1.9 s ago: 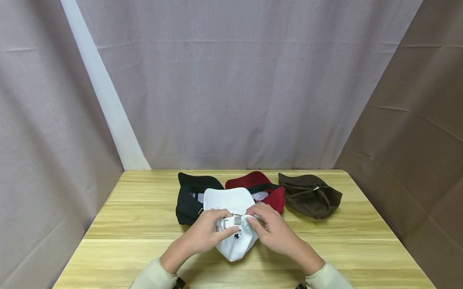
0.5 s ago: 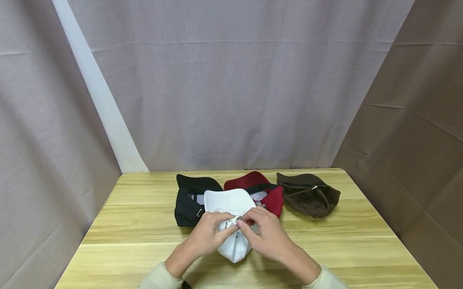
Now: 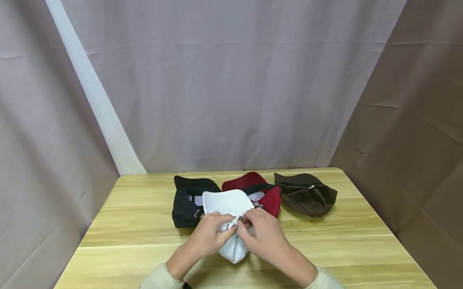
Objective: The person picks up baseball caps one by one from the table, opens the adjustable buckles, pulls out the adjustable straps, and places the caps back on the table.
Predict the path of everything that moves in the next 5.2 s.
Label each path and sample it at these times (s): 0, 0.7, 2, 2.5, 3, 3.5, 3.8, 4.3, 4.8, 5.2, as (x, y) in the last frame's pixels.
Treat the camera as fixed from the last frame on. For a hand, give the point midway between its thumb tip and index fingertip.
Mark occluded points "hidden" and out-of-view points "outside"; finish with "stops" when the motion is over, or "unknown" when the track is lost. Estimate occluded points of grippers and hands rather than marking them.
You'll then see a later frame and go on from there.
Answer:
right hand: (250, 224) (250, 223) (249, 222) (241, 222) (240, 227) (241, 227) (243, 229) (243, 227) (240, 227) (239, 228)

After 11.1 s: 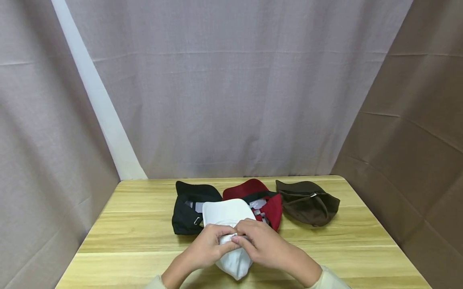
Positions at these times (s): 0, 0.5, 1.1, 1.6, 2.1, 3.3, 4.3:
right hand: (243, 240) (242, 239) (243, 240) (242, 241) (242, 241) (251, 237) (234, 232)

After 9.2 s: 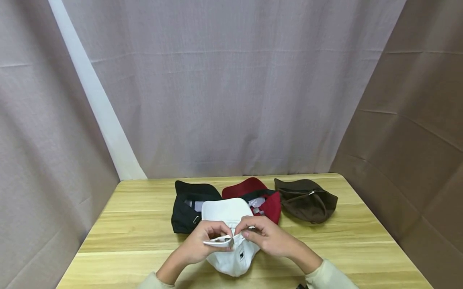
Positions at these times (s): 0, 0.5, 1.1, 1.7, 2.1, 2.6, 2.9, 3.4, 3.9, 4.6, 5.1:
right hand: (247, 234) (243, 239) (243, 242) (247, 242) (253, 243) (241, 241) (242, 244) (243, 244) (248, 239) (254, 235) (257, 233)

